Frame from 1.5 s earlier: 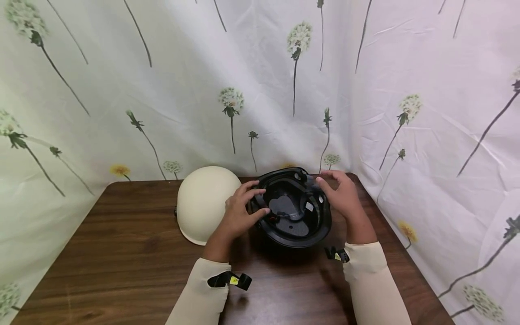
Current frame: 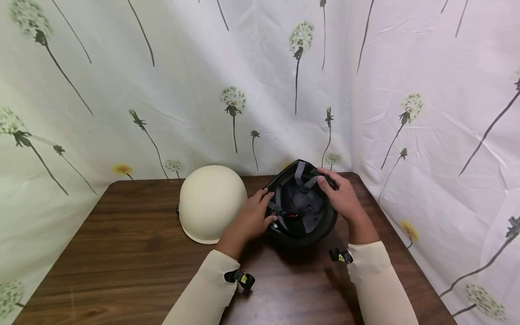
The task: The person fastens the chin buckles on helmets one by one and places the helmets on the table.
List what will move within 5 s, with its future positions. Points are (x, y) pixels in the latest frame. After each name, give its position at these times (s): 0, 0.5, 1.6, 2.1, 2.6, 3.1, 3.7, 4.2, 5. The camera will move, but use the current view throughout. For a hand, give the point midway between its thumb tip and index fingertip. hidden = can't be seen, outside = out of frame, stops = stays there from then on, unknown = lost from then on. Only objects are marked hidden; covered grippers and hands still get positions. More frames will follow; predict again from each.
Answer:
left hand: (265, 204) (268, 203) (265, 186) (267, 170) (290, 163) (294, 166) (292, 165) (291, 165) (286, 170)
right hand: (308, 173) (306, 170) (296, 175) (299, 176) (299, 177) (301, 179) (303, 207) (298, 214) (297, 216)

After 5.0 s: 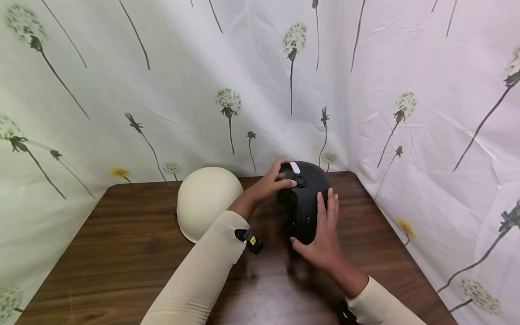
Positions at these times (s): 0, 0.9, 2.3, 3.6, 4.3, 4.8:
black helmet: (306, 201) (302, 197) (291, 196) (305, 196) (296, 199) (289, 203)
left hand: (282, 171) (264, 175) (261, 180) (276, 186) (266, 193) (265, 191)

